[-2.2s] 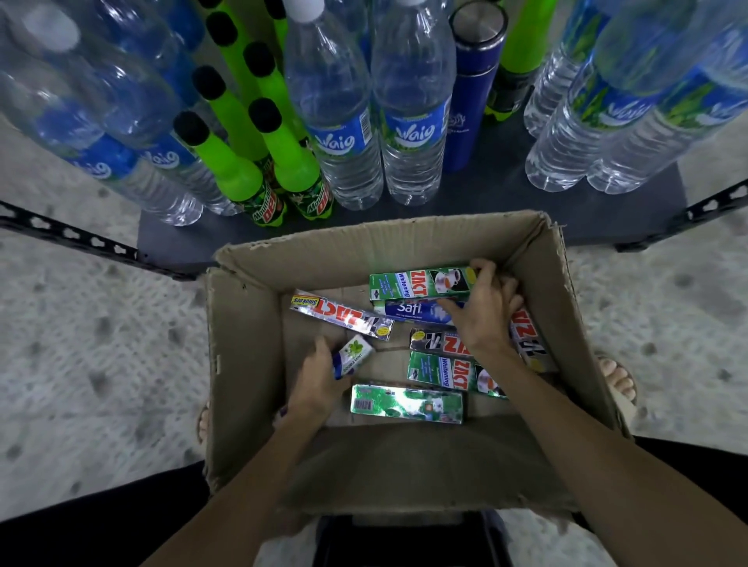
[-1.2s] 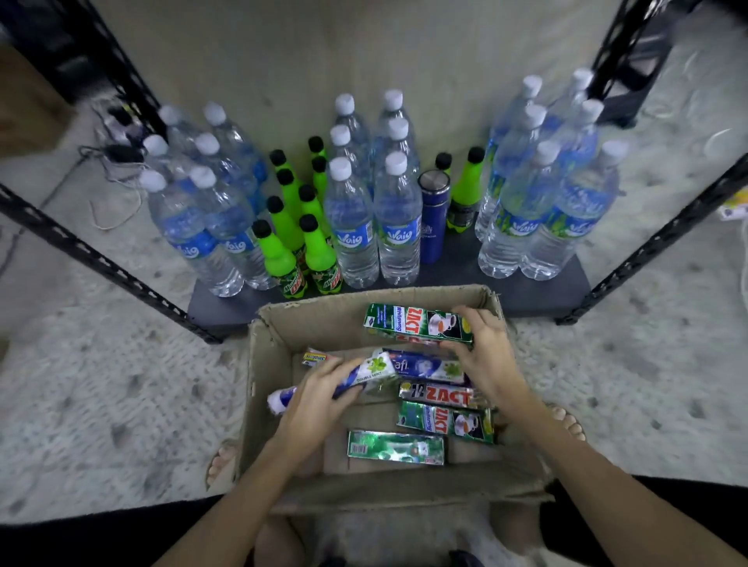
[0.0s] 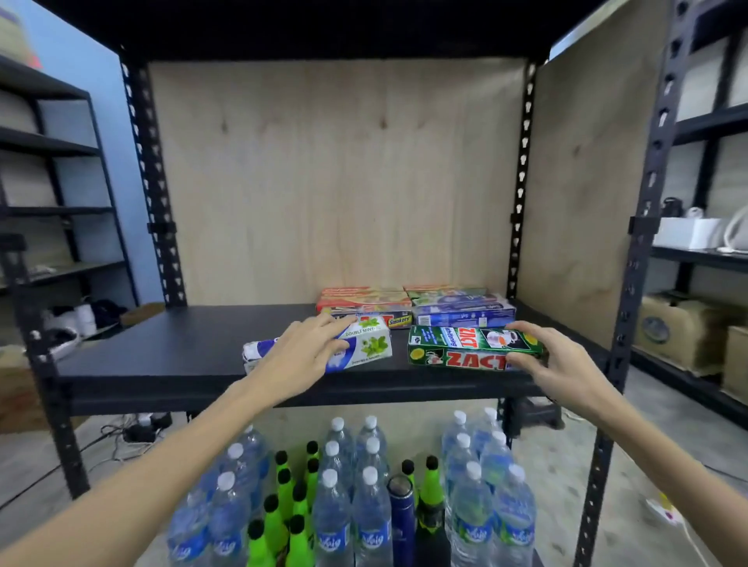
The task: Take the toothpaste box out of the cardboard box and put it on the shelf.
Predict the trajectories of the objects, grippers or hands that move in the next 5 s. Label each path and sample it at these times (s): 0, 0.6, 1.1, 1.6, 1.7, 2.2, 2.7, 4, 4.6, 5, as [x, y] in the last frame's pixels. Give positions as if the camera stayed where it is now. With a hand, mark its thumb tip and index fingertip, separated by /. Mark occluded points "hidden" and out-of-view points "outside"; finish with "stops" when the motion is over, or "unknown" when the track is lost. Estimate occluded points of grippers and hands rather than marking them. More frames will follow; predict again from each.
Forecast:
blue and white Safi toothpaste box: [320, 348] [352, 335] [364, 325] stops
green Zact toothpaste box: [476, 347] [469, 332] [466, 326] stops
left hand: [341, 340]/[355, 315] [389, 336]/[385, 301] [398, 328]/[397, 299] [402, 334]/[384, 292] [400, 337]/[382, 295] [361, 488]/[343, 437] outside outside outside outside
right hand: [509, 356]/[508, 326] [482, 334]/[486, 306] [474, 323]/[479, 298] [469, 325]/[485, 295] [471, 329]/[489, 299] [423, 502]/[450, 456] outside outside outside outside

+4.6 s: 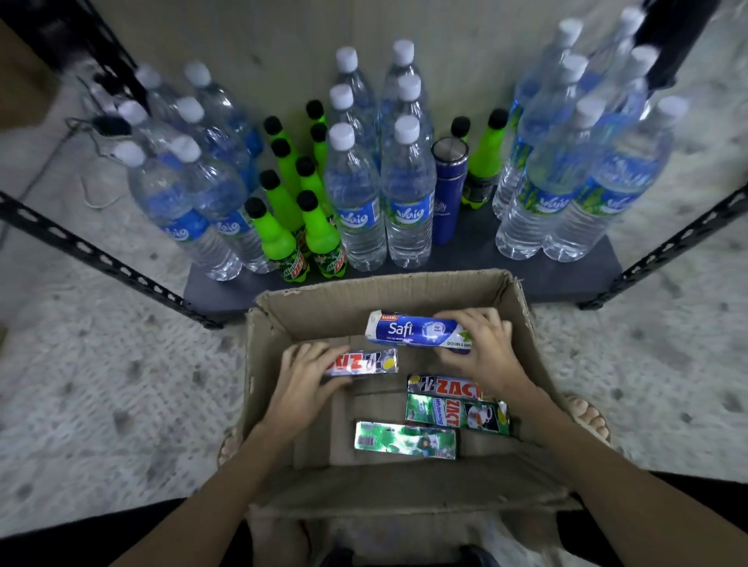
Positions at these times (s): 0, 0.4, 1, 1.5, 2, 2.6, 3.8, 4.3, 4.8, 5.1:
silver Zact Smokers toothpaste box: [351, 364] [343, 340] hidden hidden outside outside outside stops
blue and white Safi toothpaste box: [421, 331] [459, 290] hidden hidden outside outside outside stops
left hand: [350, 376]/[346, 347] [351, 357]/[331, 311] unknown
right hand: [437, 348]/[438, 317] [491, 330]/[488, 271] unknown

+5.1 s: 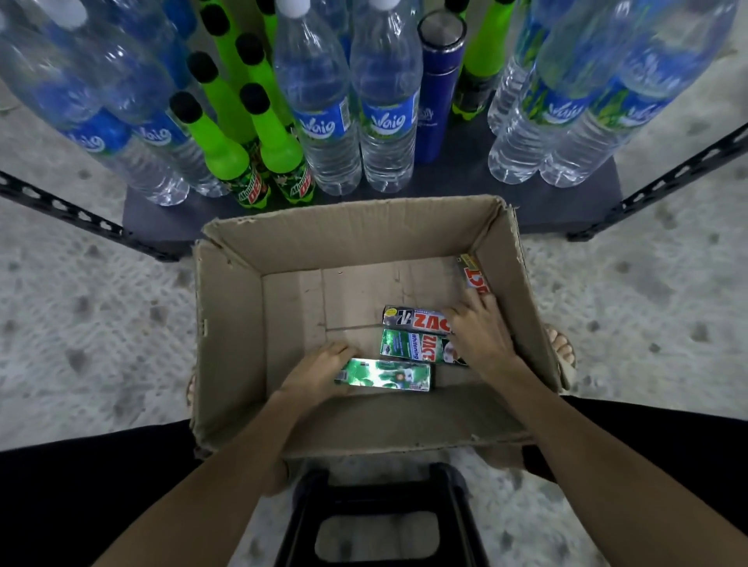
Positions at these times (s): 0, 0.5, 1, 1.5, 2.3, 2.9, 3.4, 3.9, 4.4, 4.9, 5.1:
green Zact toothpaste box: [385, 374] [357, 354] [318, 249] hidden hidden hidden hidden hidden hidden hidden hidden
silver Zact Smokers toothpaste box: [425, 320] [382, 307] [437, 163] hidden hidden hidden hidden hidden hidden hidden hidden
silver Zact Smokers toothpaste box: [475, 278] [475, 278] [475, 278] hidden hidden hidden hidden hidden hidden [470, 294] [468, 294]
left hand: [353, 385]/[362, 348] [316, 374]/[329, 335] [260, 287]/[260, 217] unknown
right hand: [450, 341]/[447, 312] [406, 328]/[406, 294] [474, 201]/[475, 139] unknown

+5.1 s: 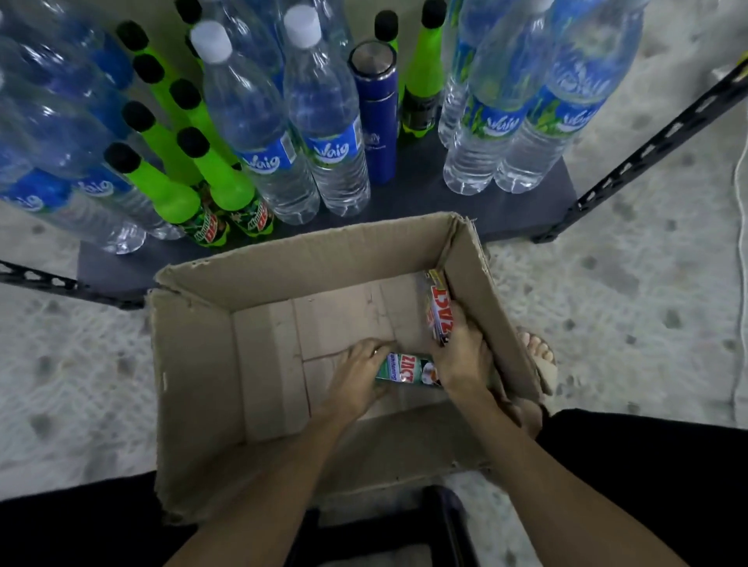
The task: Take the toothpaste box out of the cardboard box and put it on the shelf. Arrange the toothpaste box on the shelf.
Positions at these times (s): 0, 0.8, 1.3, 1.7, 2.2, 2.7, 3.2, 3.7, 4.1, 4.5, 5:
green Zact toothpaste box: [409, 369] [346, 371] [158, 300] hidden hidden hidden hidden hidden hidden hidden hidden
silver Zact Smokers toothpaste box: [441, 307] [374, 293] [350, 136] hidden hidden hidden hidden hidden hidden hidden hidden
left hand: [388, 391]/[391, 347] [315, 394]/[315, 348] [122, 355]/[89, 244] unknown
right hand: [433, 337]/[452, 304] [376, 330]/[383, 289] [359, 201]/[337, 73] unknown

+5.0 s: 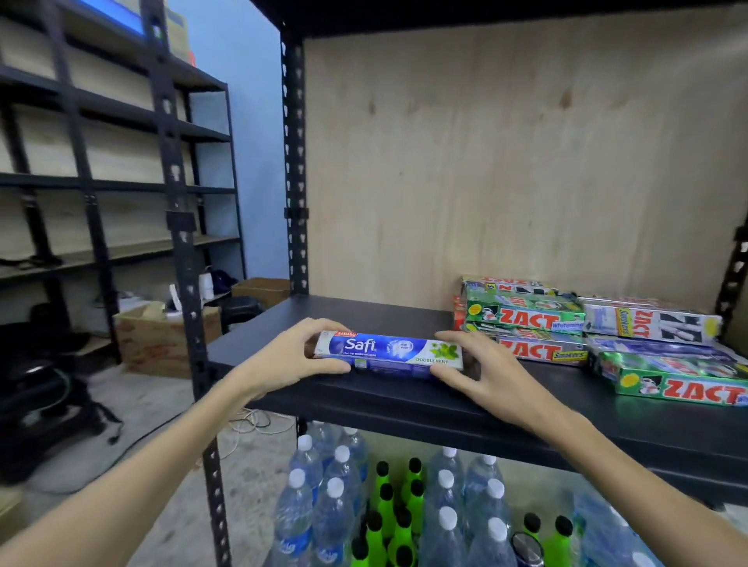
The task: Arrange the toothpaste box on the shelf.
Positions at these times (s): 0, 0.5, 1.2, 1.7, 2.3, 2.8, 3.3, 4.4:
blue and white Safi toothpaste box: [388, 351] [347, 327] [348, 297] stops
green Zact toothpaste box: [681, 380] [681, 380] [681, 380] [681, 380] [681, 380] [681, 380] [681, 380] [623, 378]
left hand: [349, 367]/[350, 334] [314, 333]/[304, 311] [321, 298]/[315, 285] [322, 300]/[313, 287] [327, 301]/[307, 285] [362, 321]/[349, 295] [481, 347]/[464, 319] [587, 376]/[560, 354]
right hand: [436, 369]/[435, 333] [384, 344]/[387, 313] [376, 310]/[381, 294] [368, 302]/[380, 286] [375, 304]/[390, 282] [399, 323]/[412, 302] [527, 347]/[541, 322] [674, 387]/[704, 374]

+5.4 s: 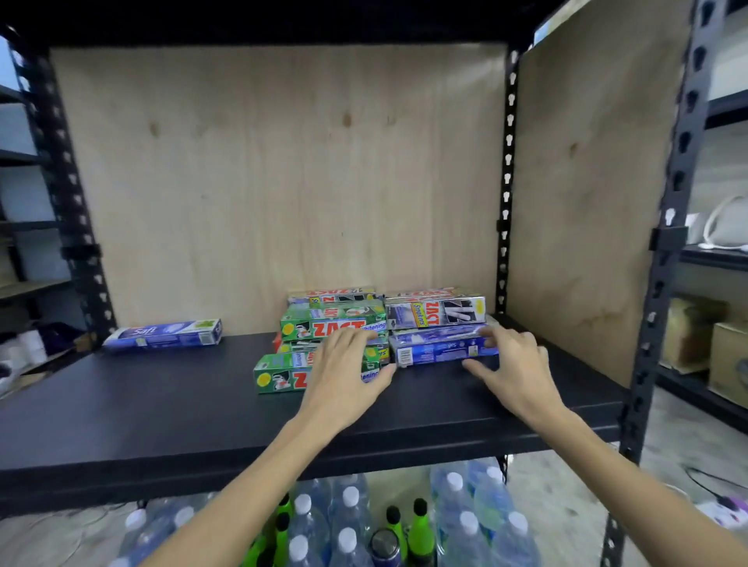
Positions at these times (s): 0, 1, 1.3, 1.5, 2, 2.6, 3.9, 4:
blue and white Safi toothpaste box: [444, 346] [462, 363] [448, 374] [409, 384] [269, 395] [180, 382] [191, 377] [187, 377]
left hand: [393, 359]/[377, 328] [428, 368]/[415, 336] [408, 387]/[396, 356] [355, 408]/[349, 371] [168, 431]/[174, 396] [61, 367]/[66, 386] [112, 398]/[92, 399] [108, 393]/[107, 391]
right hand: [466, 360]/[482, 331] [512, 368]/[529, 339] [496, 387]/[513, 358] [453, 399]/[468, 364] [279, 416]/[305, 384] [180, 382]/[196, 358] [146, 401]/[187, 394] [121, 404]/[176, 405]

